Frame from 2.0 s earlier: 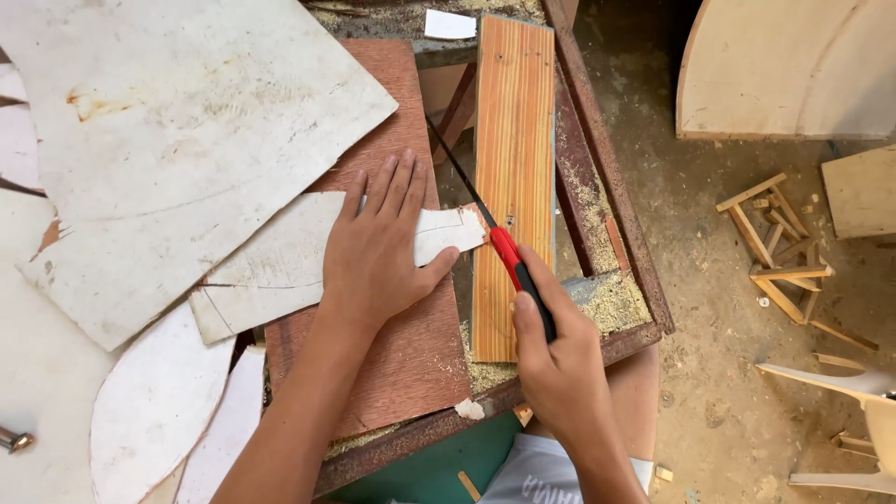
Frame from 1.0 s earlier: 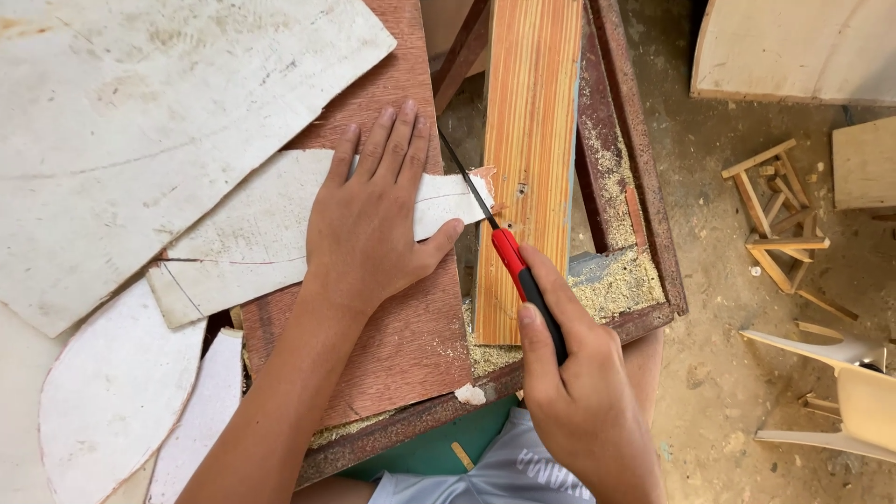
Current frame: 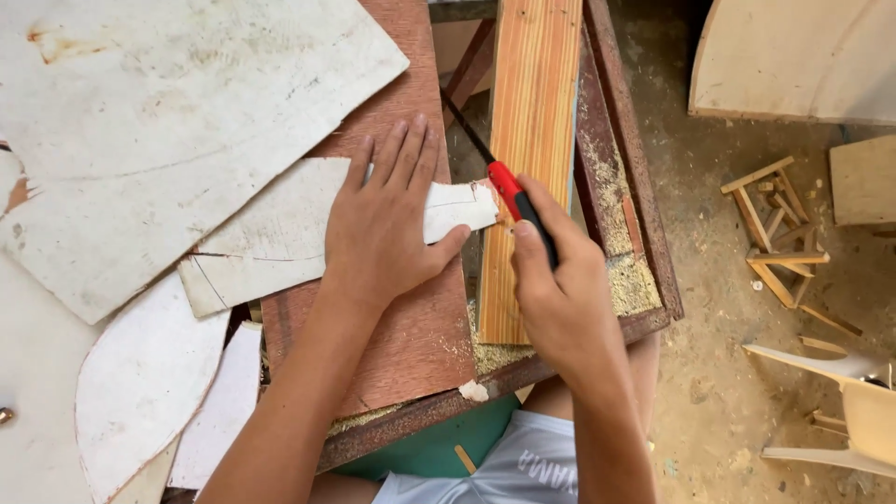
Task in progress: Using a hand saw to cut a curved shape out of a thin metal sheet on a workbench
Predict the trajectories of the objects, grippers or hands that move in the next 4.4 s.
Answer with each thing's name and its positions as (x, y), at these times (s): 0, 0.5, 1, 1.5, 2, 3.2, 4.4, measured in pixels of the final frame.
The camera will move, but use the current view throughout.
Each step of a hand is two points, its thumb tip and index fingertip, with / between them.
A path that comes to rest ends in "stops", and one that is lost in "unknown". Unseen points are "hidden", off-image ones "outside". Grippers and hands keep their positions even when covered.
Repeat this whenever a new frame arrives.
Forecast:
hand saw with red and black handle: (498, 171) (519, 276) (521, 329) (524, 332) (516, 311) (501, 248) (531, 303)
right hand: (521, 226)/(516, 176) (535, 367)/(548, 308) (531, 412)/(545, 365) (539, 416)/(552, 369) (530, 393)/(539, 342) (511, 314)/(516, 259) (549, 387)/(558, 336)

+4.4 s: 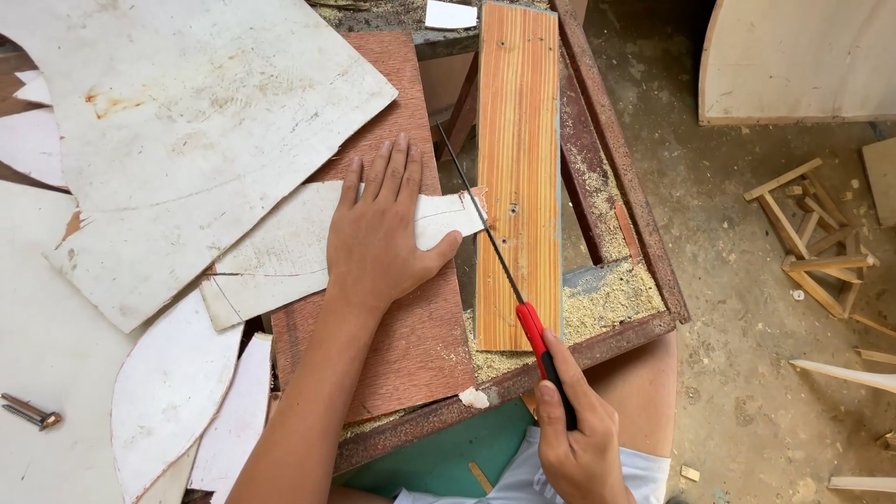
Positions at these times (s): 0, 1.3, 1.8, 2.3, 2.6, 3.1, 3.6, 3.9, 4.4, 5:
hand saw with red and black handle: (524, 305) (516, 314) (515, 313) (526, 331) (521, 323) (522, 304) (511, 303) (513, 312) (503, 285) (510, 285)
right hand: (546, 387)/(553, 336) (536, 390)/(540, 342) (536, 390)/(538, 337) (547, 410)/(551, 356) (541, 404)/(545, 350) (547, 380)/(547, 328) (534, 386)/(539, 329) (529, 392)/(537, 337) (518, 357)/(523, 305) (527, 360)/(532, 304)

